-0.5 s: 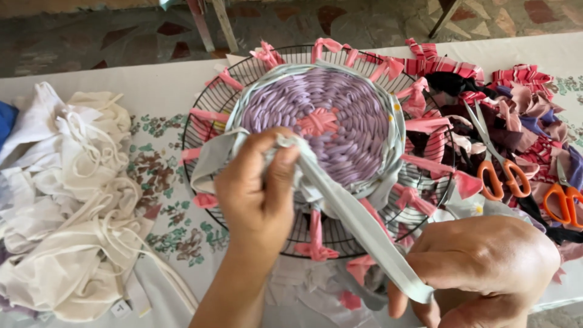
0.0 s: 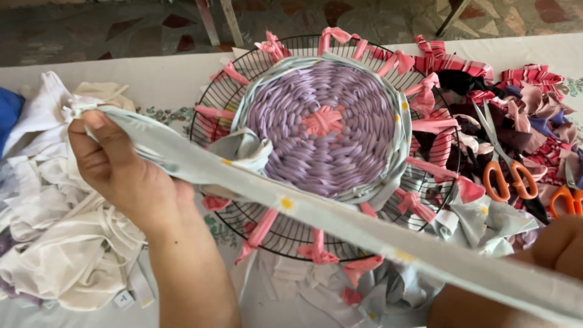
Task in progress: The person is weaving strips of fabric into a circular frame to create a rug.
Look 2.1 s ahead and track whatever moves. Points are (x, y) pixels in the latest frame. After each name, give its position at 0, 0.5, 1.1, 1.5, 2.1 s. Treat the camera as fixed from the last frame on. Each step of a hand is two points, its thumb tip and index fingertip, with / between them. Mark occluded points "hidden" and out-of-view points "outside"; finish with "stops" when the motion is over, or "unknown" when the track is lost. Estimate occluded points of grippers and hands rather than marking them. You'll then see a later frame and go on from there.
pale gray daisy-print fabric strip: (287, 202) (349, 180) (347, 156) (327, 165) (346, 135)
left hand: (102, 120)/(123, 127) (335, 175)/(338, 142) (306, 148)/(298, 150) (210, 125)/(185, 112) (274, 129)/(281, 120)
right hand: (466, 255)/(447, 242) (384, 179)/(378, 173) (396, 153)/(394, 155) (429, 145)/(422, 155) (430, 143)/(426, 153)

